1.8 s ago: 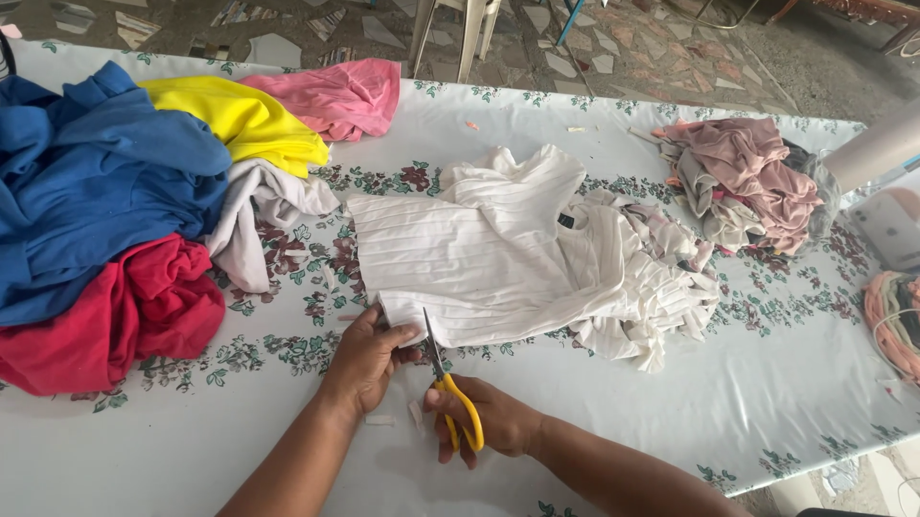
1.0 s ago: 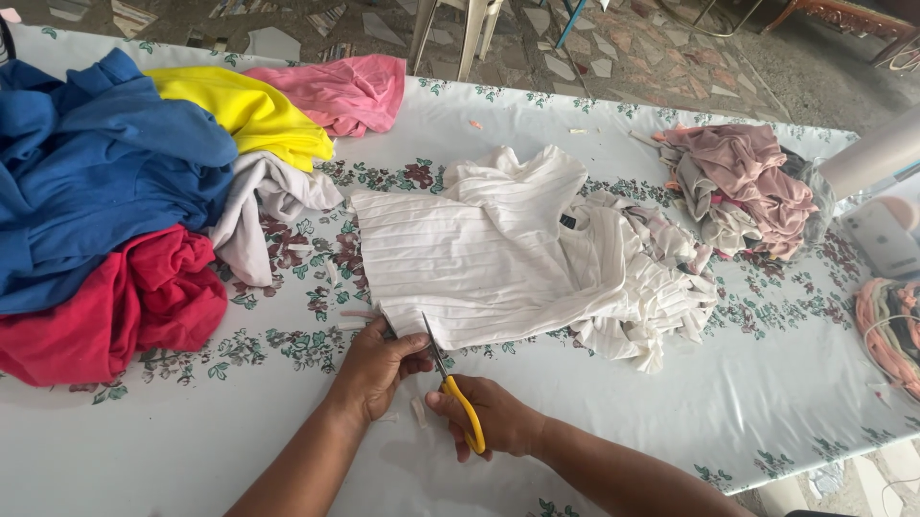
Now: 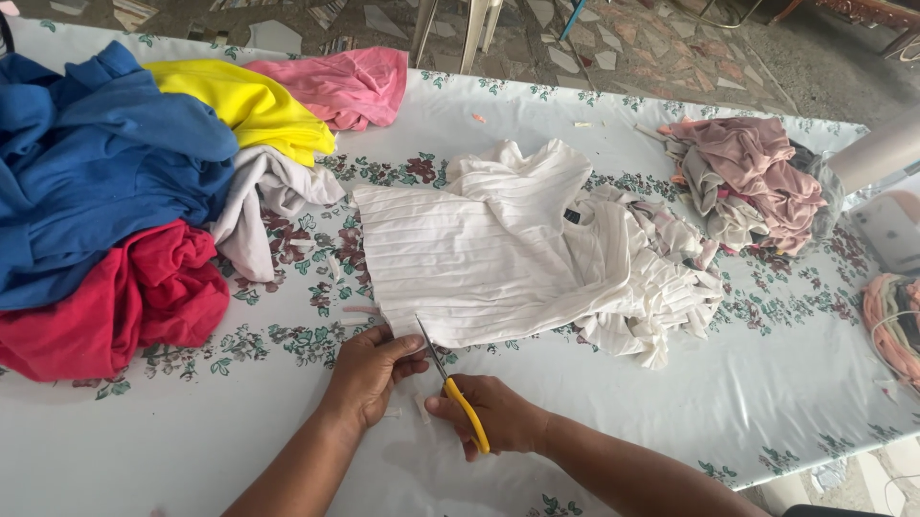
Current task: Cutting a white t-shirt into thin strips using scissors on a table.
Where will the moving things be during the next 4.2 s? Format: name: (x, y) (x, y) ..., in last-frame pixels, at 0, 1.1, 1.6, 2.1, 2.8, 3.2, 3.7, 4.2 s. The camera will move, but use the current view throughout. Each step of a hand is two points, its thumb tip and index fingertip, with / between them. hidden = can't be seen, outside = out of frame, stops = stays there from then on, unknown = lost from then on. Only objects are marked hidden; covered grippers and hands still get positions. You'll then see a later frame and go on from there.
yellow-handled scissors: (447, 381) (451, 385) (449, 376) (449, 369) (440, 356) (439, 358) (437, 361) (436, 367)
left hand: (414, 341)/(416, 334) (426, 357)/(426, 338) (429, 360)/(428, 337) (433, 363)/(427, 340) (424, 352)/(425, 330) (417, 337)/(419, 341) (415, 344)/(412, 309) (416, 348)/(421, 342)
right hand: (429, 401)/(456, 424) (434, 401)/(456, 429) (434, 396)/(456, 421) (433, 381)/(453, 410) (421, 364)/(439, 397) (419, 365)/(437, 397) (416, 368)/(435, 402) (415, 374)/(434, 407)

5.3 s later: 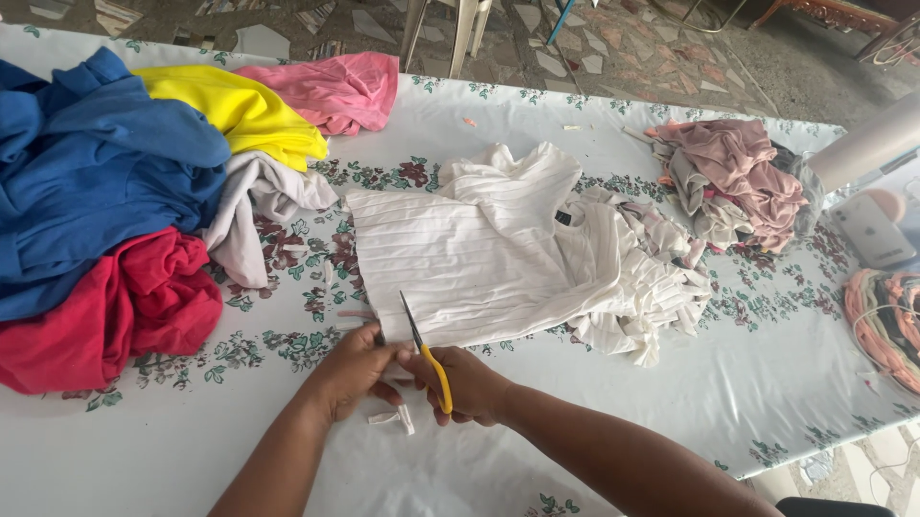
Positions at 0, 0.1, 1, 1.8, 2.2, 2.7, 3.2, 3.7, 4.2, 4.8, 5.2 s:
yellow-handled scissors: (424, 349) (424, 350) (420, 342) (416, 335) (416, 336) (408, 319) (409, 315) (409, 315) (408, 311) (405, 303) (402, 290)
left hand: (408, 349)/(413, 347) (404, 321)/(398, 345) (405, 316)/(400, 323) (400, 325)/(399, 333) (398, 326)/(401, 333) (394, 320)/(402, 338) (398, 326)/(402, 340) (398, 331)/(404, 338) (398, 334)/(404, 339) (401, 337)/(406, 341) (402, 345)/(405, 345)
right hand: (404, 353)/(421, 391) (402, 352)/(422, 392) (398, 351)/(417, 378) (403, 341)/(415, 374) (402, 344)/(415, 373) (384, 323)/(405, 350) (385, 311)/(399, 342) (383, 316)/(401, 340) (382, 317)/(403, 337) (379, 309)/(401, 326) (378, 293)/(401, 314)

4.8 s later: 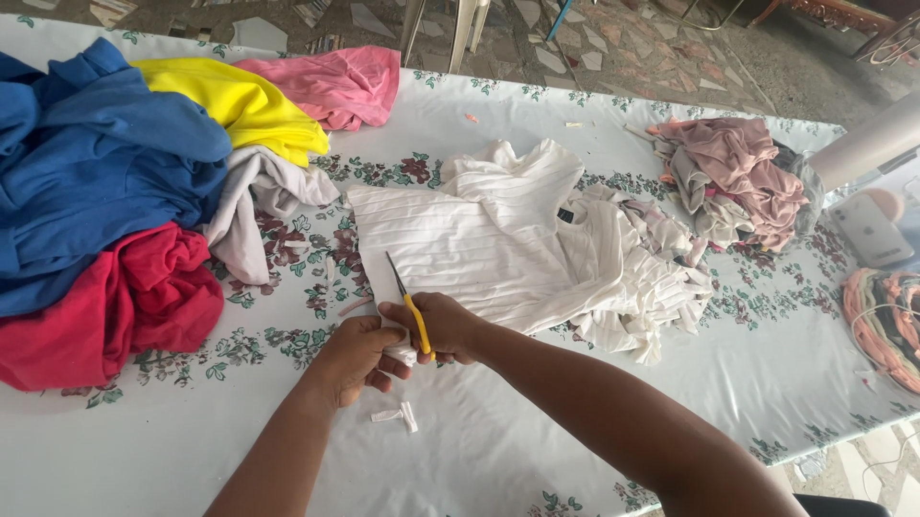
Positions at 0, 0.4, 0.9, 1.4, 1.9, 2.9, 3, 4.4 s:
left hand: (404, 335)/(409, 338) (405, 342)/(408, 342) (363, 275)/(357, 281) (389, 247)/(378, 245) (398, 277)/(388, 252) (396, 288)/(394, 271) (396, 290)/(393, 274) (400, 300)/(399, 290)
right hand: (382, 306)/(404, 324) (381, 290)/(404, 311) (387, 305)/(410, 324) (400, 304)/(419, 329) (403, 310)/(421, 332) (395, 316)/(412, 330) (395, 318)/(412, 331) (399, 301)/(418, 318)

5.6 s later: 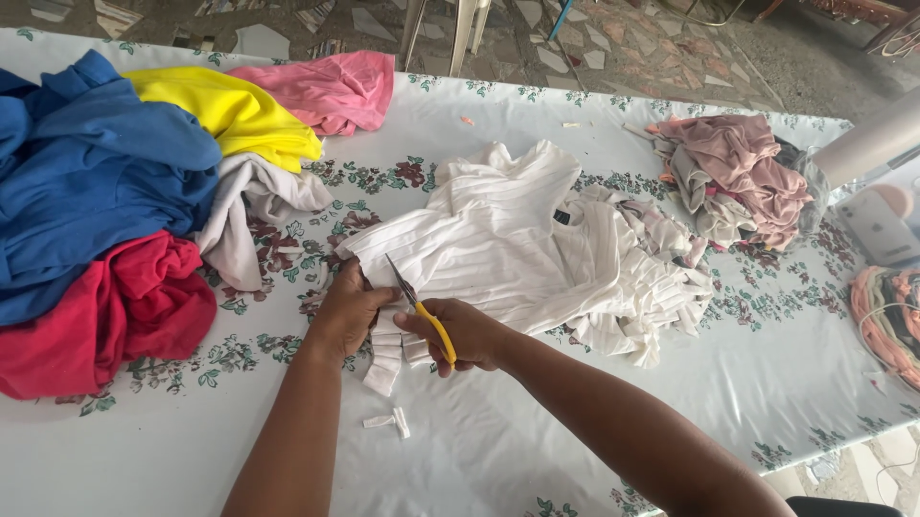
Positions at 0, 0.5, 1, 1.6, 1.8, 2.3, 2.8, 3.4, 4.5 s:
left hand: (402, 294)/(387, 266) (388, 274)/(379, 249) (396, 285)/(382, 254) (394, 296)/(377, 258) (395, 296)/(376, 253) (391, 282)/(375, 248) (397, 283)/(373, 242) (396, 288)/(355, 232) (374, 255)/(369, 226)

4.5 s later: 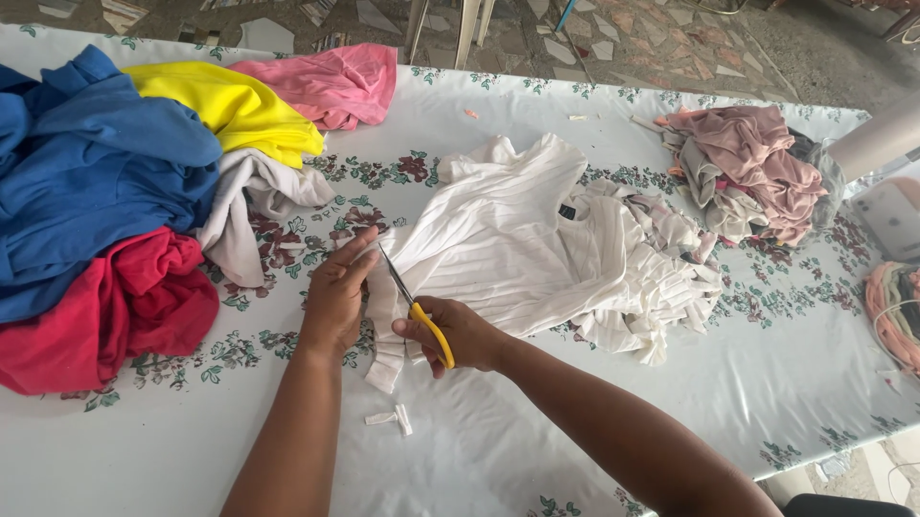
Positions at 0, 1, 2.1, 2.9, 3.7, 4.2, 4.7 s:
yellow-handled scissors: (415, 306) (414, 307) (411, 295) (404, 295) (397, 289) stops
left hand: (375, 254)/(370, 225) (387, 283)/(357, 219) (396, 275)/(366, 228) (383, 271)/(360, 236) (385, 274)/(362, 237) (358, 254)/(327, 233) (351, 245)/(347, 254)
right hand: (399, 325)/(412, 333) (398, 328)/(412, 334) (395, 315)/(407, 323) (386, 316)/(398, 322) (380, 308)/(397, 323) (379, 309)/(392, 323) (372, 306)/(387, 320)

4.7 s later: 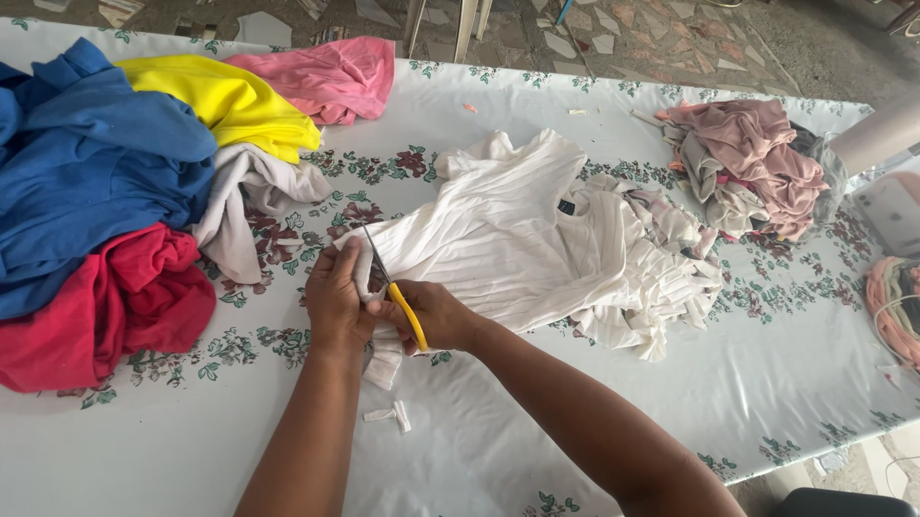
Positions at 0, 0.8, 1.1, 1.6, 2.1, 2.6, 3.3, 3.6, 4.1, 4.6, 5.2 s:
yellow-handled scissors: (392, 287) (392, 283) (390, 284) (392, 281) (395, 277) (426, 241) (451, 256) (453, 259) (459, 258) (480, 247) (503, 233)
white fabric strip: hidden hidden hidden hidden hidden (383, 305) (392, 322) (391, 324) (395, 324) (401, 309) (414, 305)
left hand: (352, 241)/(348, 250) (354, 251)/(339, 236) (353, 253)/(336, 237) (360, 254)/(340, 234) (364, 257)/(349, 237) (353, 256)/(345, 231) (400, 278)/(403, 277) (400, 282)/(403, 281) (398, 281)/(403, 280) (375, 266)/(385, 265) (397, 304)/(404, 295)
right hand: (373, 303)/(388, 317) (368, 293)/(387, 316) (370, 294)/(387, 318) (369, 291)/(390, 317) (373, 288)/(391, 308) (390, 268)/(402, 247) (406, 282)/(425, 262) (409, 286)/(425, 262) (414, 287)/(428, 256) (441, 284)/(453, 256) (461, 268)/(473, 237)

